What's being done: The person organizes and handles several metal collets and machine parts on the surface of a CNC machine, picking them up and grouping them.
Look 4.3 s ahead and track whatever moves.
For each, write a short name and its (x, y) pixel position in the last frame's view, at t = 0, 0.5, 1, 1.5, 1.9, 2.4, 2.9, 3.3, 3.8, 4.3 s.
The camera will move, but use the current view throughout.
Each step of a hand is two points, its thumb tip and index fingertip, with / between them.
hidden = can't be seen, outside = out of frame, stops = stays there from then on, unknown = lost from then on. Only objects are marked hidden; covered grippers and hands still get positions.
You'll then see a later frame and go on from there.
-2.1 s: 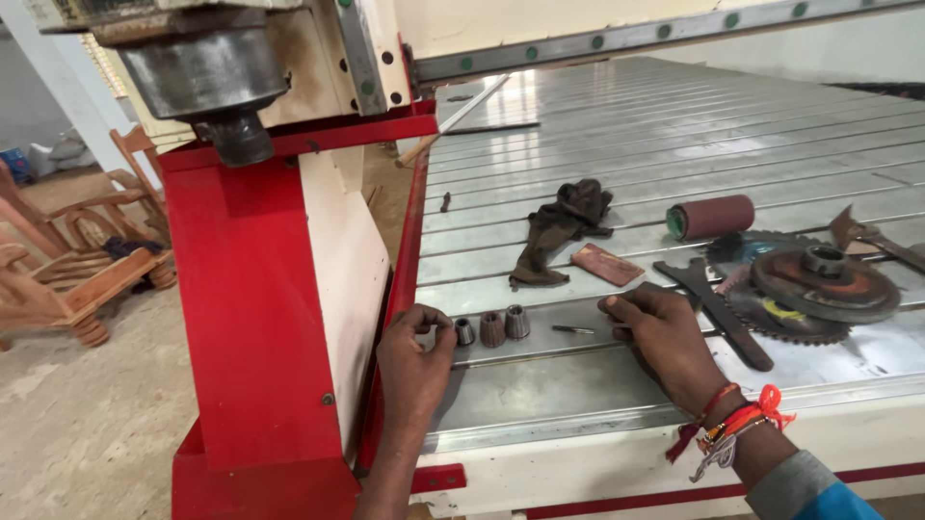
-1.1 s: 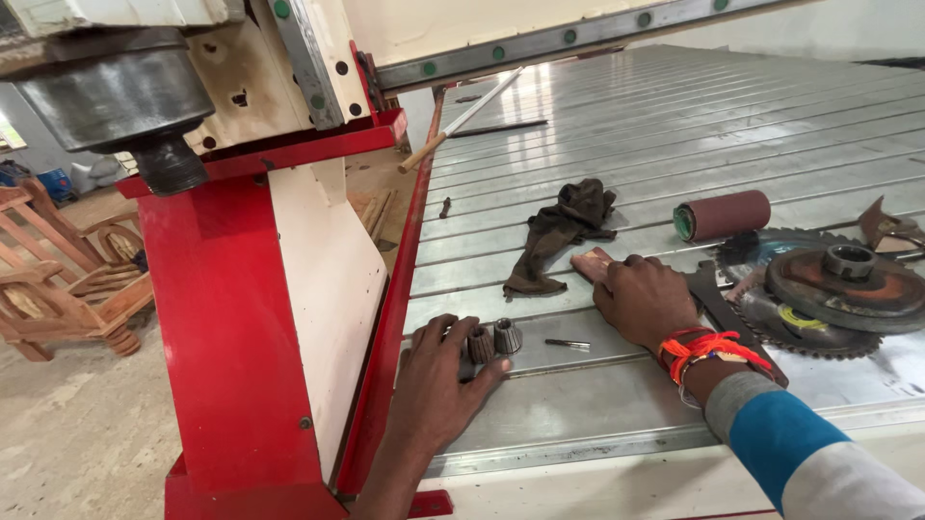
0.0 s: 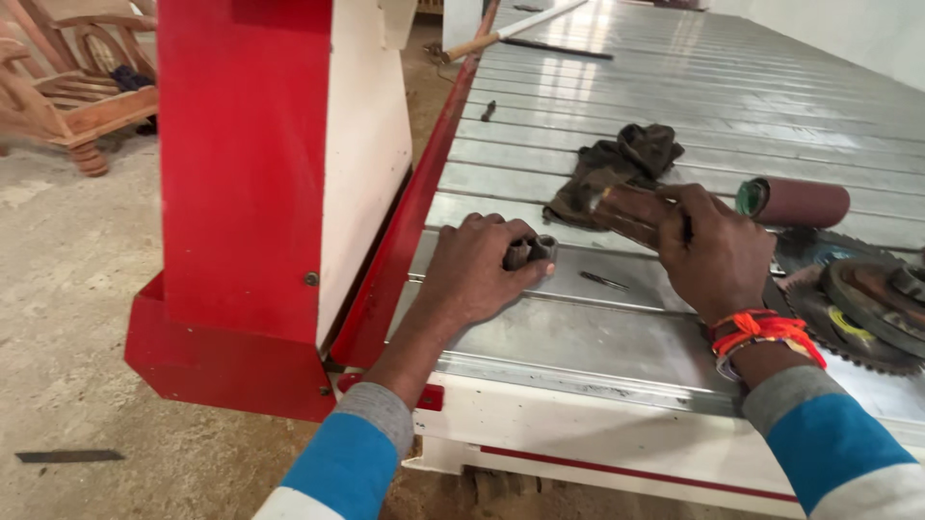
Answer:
rusty brown collet: (519, 254) (517, 256) (519, 265) (521, 269) (522, 273) (522, 273) (522, 273) (529, 276) stops
silver slotted collet: (543, 251) (543, 251) (543, 251) (543, 251) (543, 251) (543, 251) (543, 251) (556, 270) (553, 265) (545, 264)
smooth tarnished metal collet: hidden hidden hidden (511, 265) (491, 263) (465, 261) (475, 267) hidden hidden hidden
creased reddish sandpaper strip: (633, 212) (637, 220) (642, 230) (642, 233) (642, 257) (644, 267) stops
left hand: (552, 271)/(531, 251) (546, 271)/(527, 251) (529, 281)/(526, 255) (529, 283)/(523, 251) (469, 246)/(494, 236) (489, 276)/(496, 239) (495, 290)/(503, 241) (502, 296)/(516, 240) (505, 298)/(527, 237) (499, 287)/(515, 243)
right hand: (672, 206)/(664, 193) (672, 210)/(665, 199) (675, 218)/(668, 204) (679, 221)/(670, 206) (683, 237)/(676, 224) (681, 227)/(672, 220) (575, 296)/(585, 251) (548, 306)/(564, 226) (569, 285)/(568, 226) (531, 313)/(563, 237)

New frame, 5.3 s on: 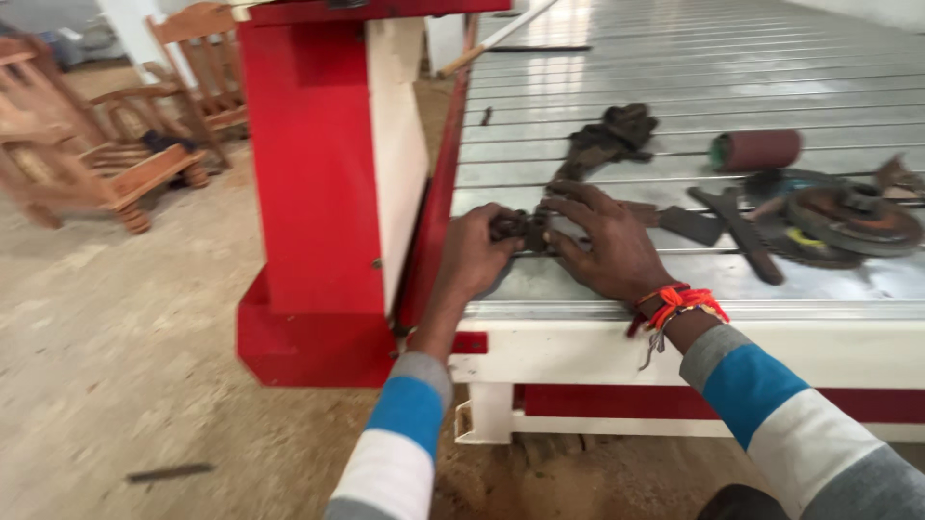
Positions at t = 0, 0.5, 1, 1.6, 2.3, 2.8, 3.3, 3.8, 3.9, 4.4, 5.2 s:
smooth tarnished metal collet: (502, 228) (486, 225) (478, 217) hidden hidden hidden hidden (545, 213) (539, 234) (569, 241) (612, 252)
dark grey sandpaper piece: (691, 224) (691, 224) (690, 221) (690, 217) (570, 251) (594, 249) (640, 195) (653, 215) (631, 225) (577, 244) (584, 242)
worn reddish-brown sandpaper piece: (893, 176) (893, 176) (893, 176) (893, 176) (893, 176) (897, 159) outside (606, 243) (590, 250) (554, 276) (581, 283)
left hand: (521, 242)/(515, 218) (518, 224)/(500, 225) (508, 207)/(491, 212) (489, 216)/(469, 217) (600, 272)/(585, 264) (630, 272)/(606, 250) (669, 193)/(659, 189) (551, 218)/(545, 196) (553, 248)/(533, 215) (570, 288)/(542, 241) (589, 311)/(569, 280)
right hand: (553, 241)/(546, 205) (841, 178)/(834, 170) (642, 209)/(642, 195) (687, 224)/(719, 213) outside (892, 161)/(899, 172) outside (643, 221)/(647, 252) (625, 232)/(639, 238) (604, 247)/(596, 243) (627, 239)/(607, 242)

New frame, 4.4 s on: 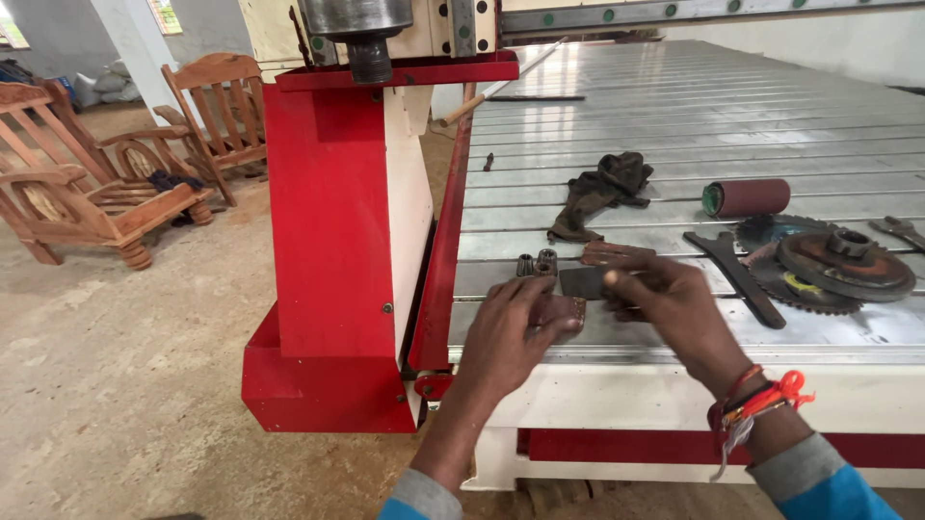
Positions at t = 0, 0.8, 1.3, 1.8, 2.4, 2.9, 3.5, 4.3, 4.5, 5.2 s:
smooth tarnished metal collet: (577, 279) (618, 289) (590, 314) (592, 309) (593, 323) (603, 319) (593, 323) (597, 322) (598, 313) (602, 314)
worn reddish-brown sandpaper piece: (562, 313) (590, 320) (576, 325) (577, 330) (572, 328) (577, 329) stops
left hand: (579, 325)/(550, 279) (599, 348)/(577, 317) (588, 347)/(569, 315) (585, 354)/(569, 314) (580, 349)/(570, 307) stops
right hand: (611, 285)/(602, 281) (633, 277)/(613, 279) (603, 323)/(592, 307) (598, 317)/(603, 304) (601, 318)/(596, 305) (603, 319)/(607, 308) (599, 321)/(596, 305) (601, 320)/(603, 307) (602, 316)/(602, 307) (597, 328)/(592, 308)

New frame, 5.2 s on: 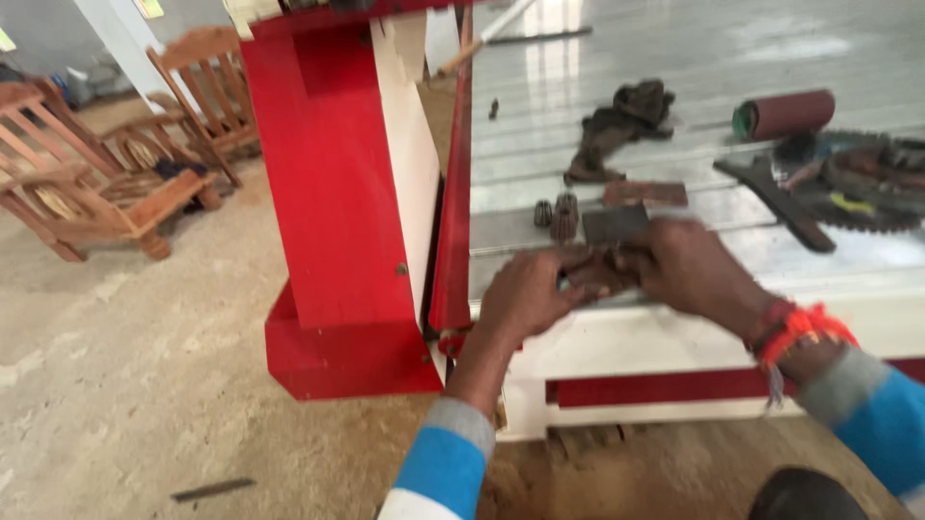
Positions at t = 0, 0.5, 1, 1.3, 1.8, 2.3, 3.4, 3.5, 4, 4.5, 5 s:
right hand: (620, 276)/(613, 255) (622, 268)/(619, 257) (620, 267)/(624, 258) (618, 269)/(610, 255) (617, 267)/(612, 250) (617, 264)/(610, 252) (620, 263)/(613, 247) (625, 264)/(611, 245) (623, 269)/(622, 256) (624, 259)/(621, 252) (620, 257)/(630, 254)

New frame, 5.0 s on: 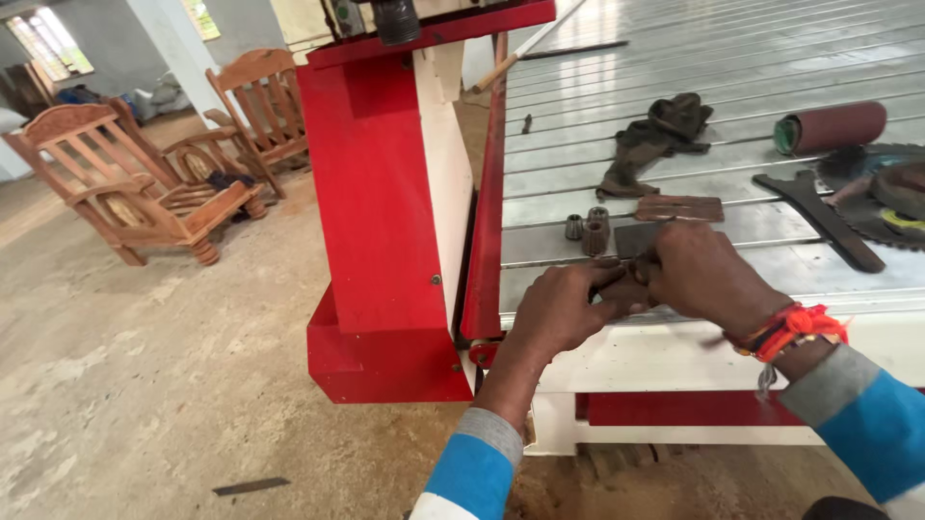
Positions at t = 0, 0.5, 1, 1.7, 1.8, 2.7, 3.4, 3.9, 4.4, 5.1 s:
smooth tarnished metal collet: (642, 270) (648, 255) (655, 260) (691, 244) (691, 243) (668, 258) (661, 262) (666, 274) (661, 273) (674, 271)
worn reddish-brown sandpaper piece: (623, 292) (625, 275) (629, 285) (647, 279) (648, 279) (638, 281) (635, 278) (634, 284) (631, 281) (654, 300)
left hand: (640, 310)/(627, 277) (632, 295)/(616, 263) (642, 309)/(618, 271) (645, 308)/(621, 274) (644, 307)/(620, 277) (647, 303)/(620, 271) (649, 304)/(624, 273) (642, 311)/(611, 233) (641, 307)/(619, 226) (633, 312)/(632, 237)
right hand: (652, 270)/(663, 266) (643, 266)/(641, 254) (664, 256)/(650, 233) (708, 240)/(671, 237) (711, 238)/(673, 235) (675, 275)/(640, 247) (656, 277)/(646, 247) (675, 285)/(640, 249) (674, 288)/(651, 257) (675, 289)/(666, 266)

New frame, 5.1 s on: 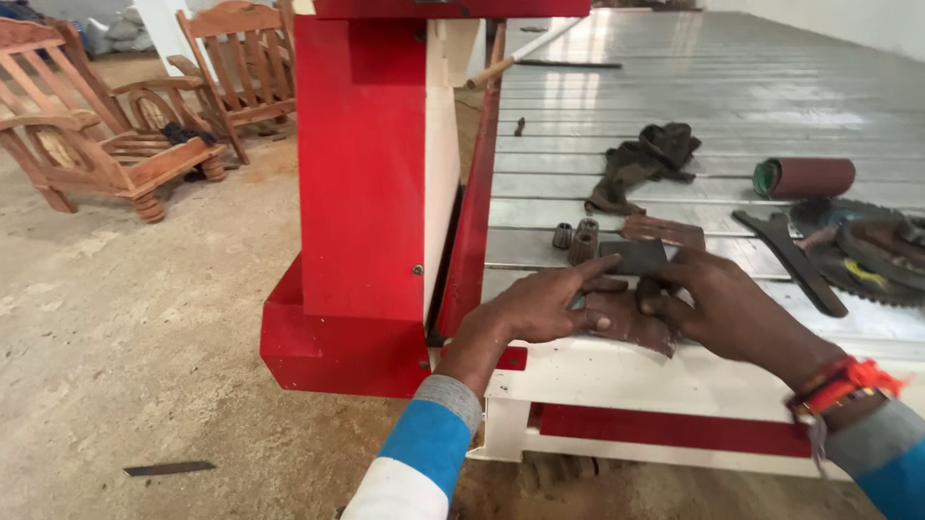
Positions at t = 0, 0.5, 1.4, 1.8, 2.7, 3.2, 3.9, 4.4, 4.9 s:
smooth tarnished metal collet: (649, 295) (642, 298) (633, 302) (649, 299) (638, 301) (609, 295) (604, 307) (601, 290) (603, 293)
worn reddish-brown sandpaper piece: (626, 321) (615, 300) (606, 297) (617, 296) (612, 298) (601, 310) (595, 320) (598, 312) (600, 311)
left hand: (605, 330)/(612, 257) (617, 312)/(618, 285) (615, 315)/(610, 288) (615, 319)/(604, 295) (621, 333)/(605, 292) (613, 338)/(589, 239) (616, 339)/(590, 228) (616, 342)/(590, 233) (609, 330)/(585, 240)
right hand: (648, 313)/(641, 289) (636, 312)/(643, 285) (632, 312)/(631, 286) (633, 318)/(641, 289) (641, 317)/(637, 295) (623, 303)/(609, 282) (613, 311)/(602, 298) (608, 297)/(604, 290) (605, 299)/(601, 289)

